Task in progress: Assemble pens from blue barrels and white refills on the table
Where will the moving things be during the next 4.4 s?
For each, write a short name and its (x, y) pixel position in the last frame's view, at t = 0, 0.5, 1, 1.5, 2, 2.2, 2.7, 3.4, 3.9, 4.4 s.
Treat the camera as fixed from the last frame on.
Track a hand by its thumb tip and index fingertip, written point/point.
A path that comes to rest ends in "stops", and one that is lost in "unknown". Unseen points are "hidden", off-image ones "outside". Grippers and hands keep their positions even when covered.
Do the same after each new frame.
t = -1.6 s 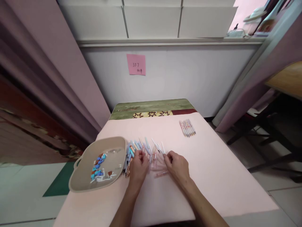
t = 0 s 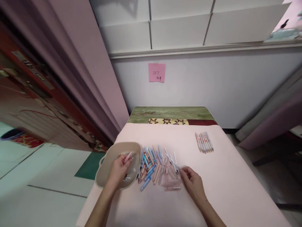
pale pink pen: (198, 143) (198, 143) (198, 143) (198, 143) (197, 138) (181, 142) (171, 152) (171, 153) (164, 152) (157, 147)
left hand: (134, 158)/(132, 158) (143, 158)/(143, 159) unknown
right hand: (181, 170)/(180, 175) (182, 166)/(180, 175) (180, 173)/(180, 179) (199, 145)/(201, 145) (200, 145)/(199, 145) (188, 150)/(188, 151) (176, 160)/(173, 168) (180, 161)/(177, 168) (179, 167)/(182, 168) (185, 169)/(185, 179)

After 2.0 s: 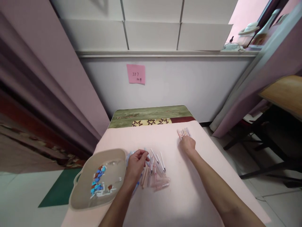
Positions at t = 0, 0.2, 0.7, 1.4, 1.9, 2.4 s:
pale pink pen: (180, 136) (166, 142) (156, 154) (157, 154) (150, 154) (142, 151)
left hand: (148, 153)/(148, 156) (154, 149)/(155, 149) (159, 151)/(157, 151) (160, 151)/(158, 151) (150, 150)/(148, 151) (145, 148)/(144, 149)
right hand: (183, 142)/(182, 141) (173, 148)/(173, 149) (162, 159)/(160, 169) (165, 160)/(164, 167) (165, 166)/(169, 167) (171, 167)/(172, 176)

